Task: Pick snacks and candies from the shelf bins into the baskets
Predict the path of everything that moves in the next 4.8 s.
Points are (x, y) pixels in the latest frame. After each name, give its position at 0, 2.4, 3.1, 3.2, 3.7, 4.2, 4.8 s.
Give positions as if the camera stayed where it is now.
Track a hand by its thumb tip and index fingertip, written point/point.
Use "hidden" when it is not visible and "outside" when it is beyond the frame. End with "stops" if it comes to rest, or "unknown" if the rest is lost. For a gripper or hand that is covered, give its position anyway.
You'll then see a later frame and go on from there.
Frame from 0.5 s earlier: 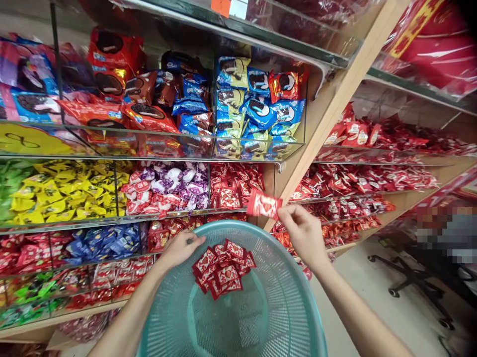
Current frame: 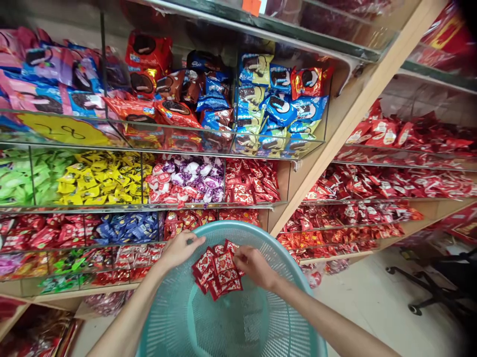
teal plastic basket: (228, 305) outside outside outside outside outside outside
left hand: (206, 237)/(198, 250) outside outside outside outside outside outside

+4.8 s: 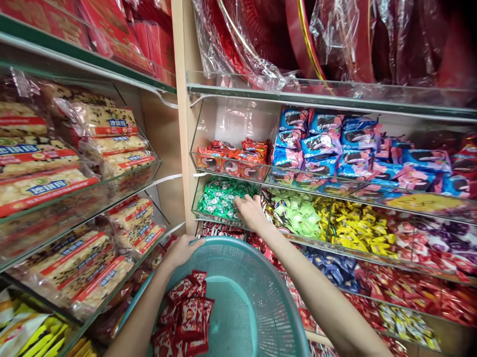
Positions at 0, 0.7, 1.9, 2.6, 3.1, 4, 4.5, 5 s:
teal plastic basket: (219, 309) hidden (228, 307) (228, 305) (226, 304) (224, 311) (224, 307) (221, 307)
small green candy: hidden (217, 269) (220, 287) stops
small green candy: hidden hidden hidden hidden hidden (225, 274) (217, 279) (220, 290)
right hand: (239, 210)/(236, 208) (219, 279)/(219, 272) (222, 265)/(223, 262) (235, 208)/(235, 210) (237, 207)/(233, 205) (226, 278)/(221, 277) (223, 278)/(217, 278) (216, 263)/(211, 266)

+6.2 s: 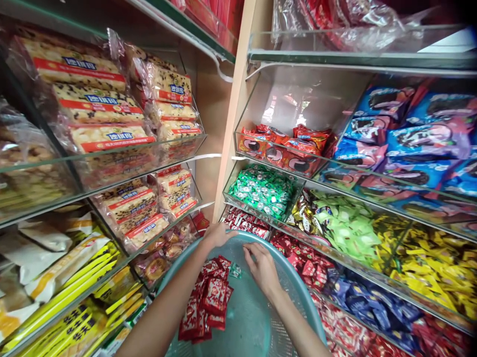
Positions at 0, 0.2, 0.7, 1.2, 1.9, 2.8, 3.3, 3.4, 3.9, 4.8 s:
teal plastic basket: (238, 307) (239, 302) (239, 305) (233, 313) (234, 310) (237, 300) (238, 294) (237, 293) stops
left hand: (240, 231)/(230, 235) (241, 229)/(232, 233) (207, 241)/(212, 228) (131, 319)/(131, 290) (115, 298)/(107, 288) (181, 291)/(189, 274) (234, 222)/(228, 231) (233, 222)/(228, 230) (236, 219)/(230, 228) (236, 218)/(229, 225)
right hand: (246, 249)/(240, 248) (247, 239)/(245, 232) (246, 234)/(248, 231) (234, 235)/(236, 231) (236, 237)/(239, 231) (237, 234)/(239, 229) (233, 234)/(234, 226) (234, 233)/(232, 225) (255, 202)/(256, 202) (254, 205)/(257, 203)

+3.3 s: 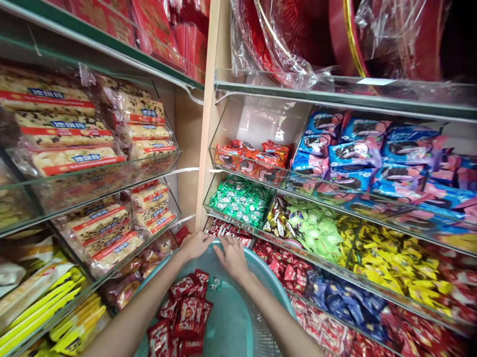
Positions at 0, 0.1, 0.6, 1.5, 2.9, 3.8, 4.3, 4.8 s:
teal plastic basket: (220, 311) (219, 310) (219, 307) (218, 308) (217, 298) stops
small green candy: hidden hidden hidden (234, 211) (216, 273) stops
right hand: (215, 247)/(215, 238) (214, 246)/(213, 238) (234, 213)/(236, 213) (234, 216)/(236, 214) (226, 263)/(222, 264) (231, 210)/(230, 203) (230, 211)/(230, 203) (225, 204)/(229, 199)

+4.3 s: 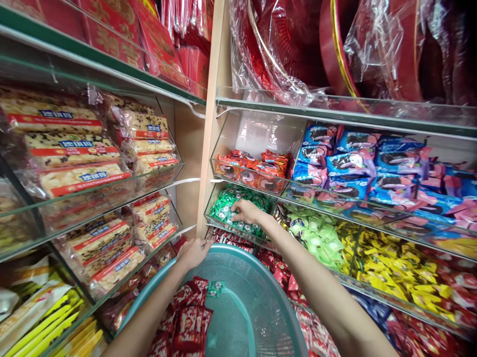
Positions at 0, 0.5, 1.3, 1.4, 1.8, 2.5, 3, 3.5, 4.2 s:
teal plastic basket: (219, 312) (219, 315) (219, 325) (218, 323) (217, 320) (215, 321) (215, 325) (215, 332) (217, 328)
small green candy: (230, 215) (226, 210) (217, 292) (216, 294) (218, 309) stops
small green candy: hidden hidden hidden hidden hidden hidden (243, 222) (216, 273) (217, 292)
right hand: (232, 221)/(231, 212) (227, 213)/(231, 208) (221, 308)/(219, 294) (219, 309)/(218, 293) (217, 289)/(216, 281) (241, 223)/(240, 214) (244, 218)/(243, 216) (220, 266)/(221, 273) (221, 284)/(218, 287)

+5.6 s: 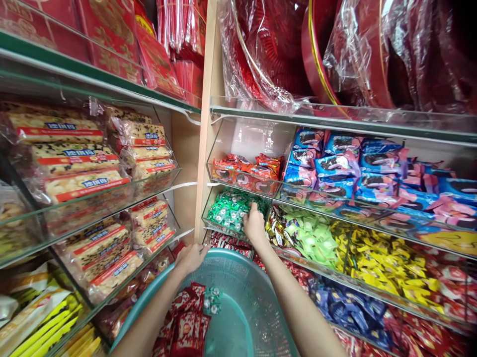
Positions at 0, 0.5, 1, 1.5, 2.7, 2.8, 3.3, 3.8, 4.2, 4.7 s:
teal plastic basket: (213, 315) (215, 319) (217, 326) (217, 322) (215, 315) (215, 315) (215, 322) (215, 327) (214, 324) (215, 320)
small green candy: (247, 210) (232, 235) (219, 287) (217, 285) (217, 285) (217, 285) (217, 285) hidden hidden hidden
small green candy: hidden hidden hidden hidden hidden hidden (218, 258) (216, 288) stops
right hand: (249, 215)/(249, 205) (238, 236)/(237, 225) (226, 285)/(226, 278) (224, 275)/(225, 271) (247, 209)/(248, 212) (246, 210)/(246, 214) (223, 260)/(227, 261) (220, 296)/(221, 295) (224, 286)/(226, 285) (233, 219)/(232, 221)

